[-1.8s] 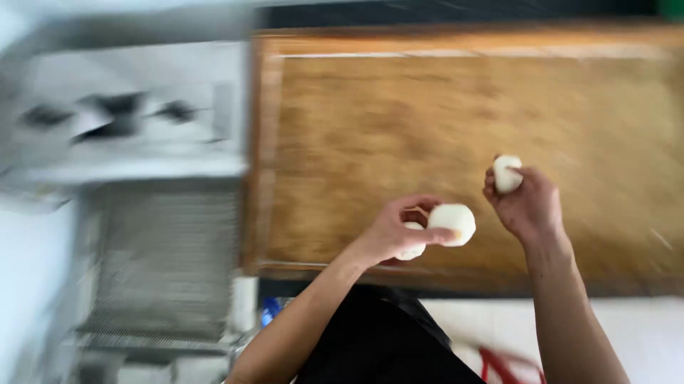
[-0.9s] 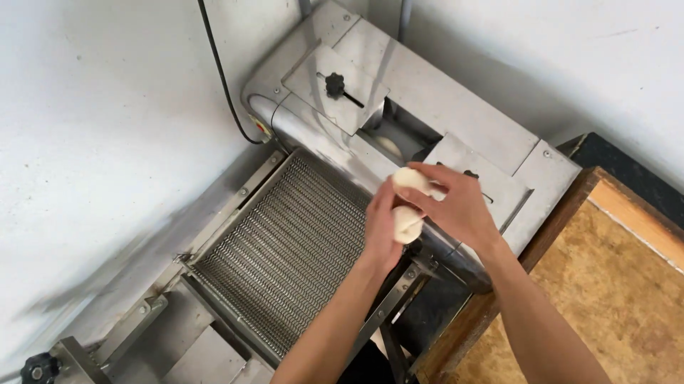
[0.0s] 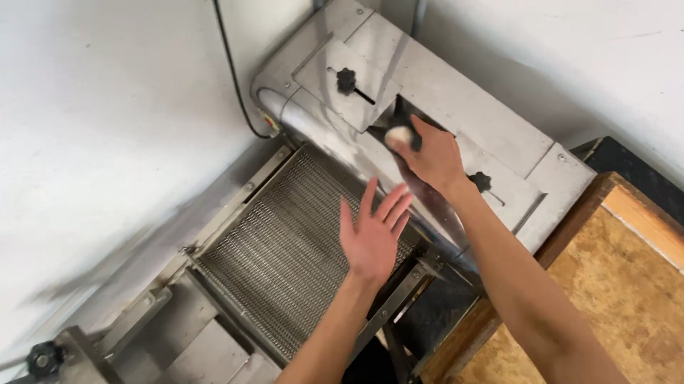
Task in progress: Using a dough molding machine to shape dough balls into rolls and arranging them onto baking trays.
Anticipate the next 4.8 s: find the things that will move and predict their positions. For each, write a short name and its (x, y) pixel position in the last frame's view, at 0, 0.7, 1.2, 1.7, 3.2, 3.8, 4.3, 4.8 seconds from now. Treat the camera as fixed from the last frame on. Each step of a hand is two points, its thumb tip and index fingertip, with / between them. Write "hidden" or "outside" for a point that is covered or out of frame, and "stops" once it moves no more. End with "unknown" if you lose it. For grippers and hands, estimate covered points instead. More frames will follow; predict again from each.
left hand: (339, 204)/(371, 179) outside outside outside outside outside outside outside
right hand: (404, 139)/(419, 120) (359, 369)/(351, 345) outside outside outside outside outside outside

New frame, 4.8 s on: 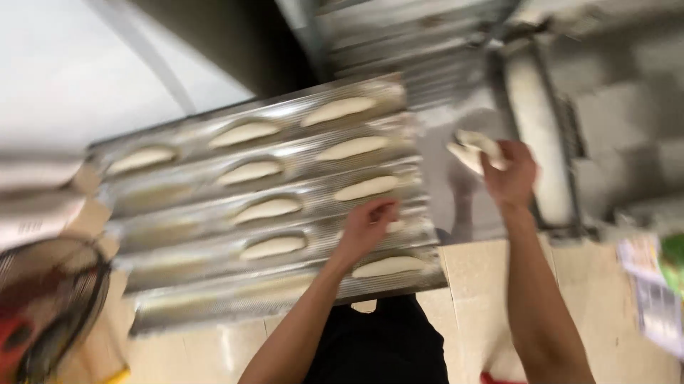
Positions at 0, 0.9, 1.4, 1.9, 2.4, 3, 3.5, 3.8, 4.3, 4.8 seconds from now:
shaped dough roll: (486, 148) (170, 189) (183, 173) stops
shaped dough roll: hidden hidden (463, 158) (484, 165) (393, 191) (179, 220) (192, 208) stops
shaped dough roll: hidden hidden hidden hidden hidden hidden hidden (484, 168) (496, 157) (507, 147)
left hand: (392, 208)/(398, 202) (159, 196)/(161, 188) (218, 237)/(220, 230) (358, 220)/(358, 211) (355, 187)/(362, 171) (156, 216)/(164, 214) (153, 215)/(147, 209) (245, 222)/(248, 215) (394, 206)/(396, 194) (391, 226)/(393, 220)
right hand: (483, 153)/(496, 145) (198, 185)/(192, 173) (459, 162)/(475, 151) (480, 171)/(489, 161) (407, 184)/(390, 176) (174, 231)/(166, 218) (393, 166)/(398, 157) (481, 185)/(497, 166) (528, 144)/(516, 147) (499, 153)/(501, 152)

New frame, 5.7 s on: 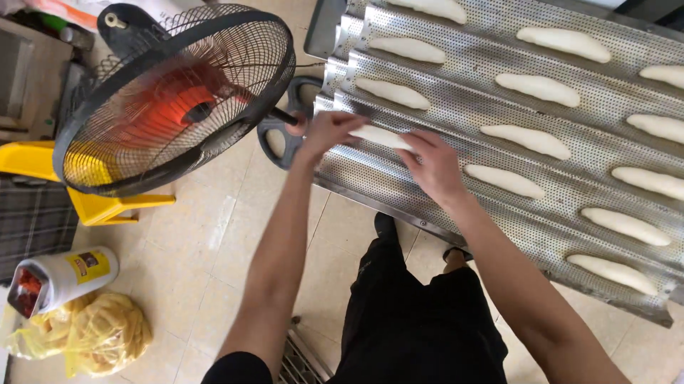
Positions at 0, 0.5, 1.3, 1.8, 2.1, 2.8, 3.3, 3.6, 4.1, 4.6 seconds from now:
shaped dough roll: outside outside outside (542, 255) (529, 247) (566, 227) stops
shaped dough roll: hidden outside outside outside outside outside (674, 246) (476, 213) (401, 158) (392, 147)
left hand: (361, 123)/(366, 120) (361, 121)/(352, 108) outside (527, 241)/(521, 236) (488, 230)/(479, 219) (556, 217)/(561, 206) (668, 232)/(658, 206) (465, 193)/(461, 191) (381, 145)/(376, 136) (497, 220)/(504, 209)
right hand: (397, 152)/(401, 138) outside outside (560, 272)/(560, 248) (539, 261)/(541, 246) outside (680, 249)/(656, 248) (483, 221)/(489, 196) (421, 175)/(427, 161) (660, 255)/(646, 256)

